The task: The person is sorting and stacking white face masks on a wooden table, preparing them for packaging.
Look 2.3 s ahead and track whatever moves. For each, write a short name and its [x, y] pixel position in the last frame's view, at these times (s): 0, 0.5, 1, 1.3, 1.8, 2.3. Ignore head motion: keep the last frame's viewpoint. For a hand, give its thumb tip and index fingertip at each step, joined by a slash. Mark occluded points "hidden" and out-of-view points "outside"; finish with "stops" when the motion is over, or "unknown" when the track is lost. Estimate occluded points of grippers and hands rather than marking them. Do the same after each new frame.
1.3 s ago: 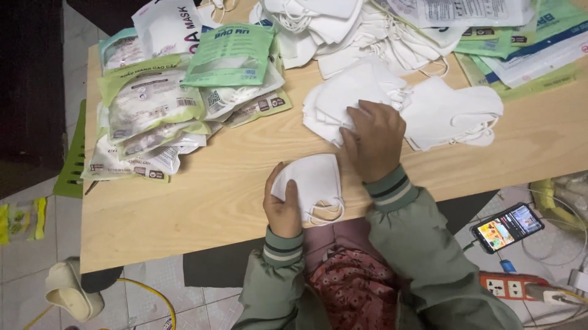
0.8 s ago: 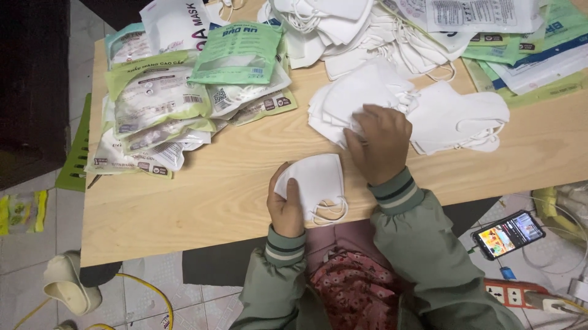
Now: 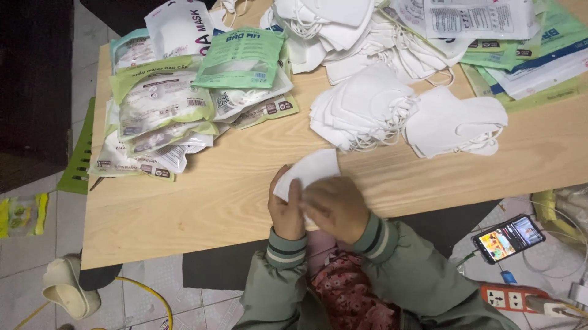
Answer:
white folded face mask: [371, 94] [376, 92] [321, 167] [314, 175] [302, 180] [307, 181]
left hand: [295, 181]/[285, 166] [293, 186]/[265, 166] [282, 184]/[271, 166] [292, 183]/[269, 166] [297, 184]/[262, 165] [297, 185]/[260, 167]
right hand: [306, 208]/[301, 197] [374, 118]/[369, 113] [322, 197]/[317, 185] [307, 207]/[302, 201] [321, 193]/[318, 175] [346, 140]/[349, 134]

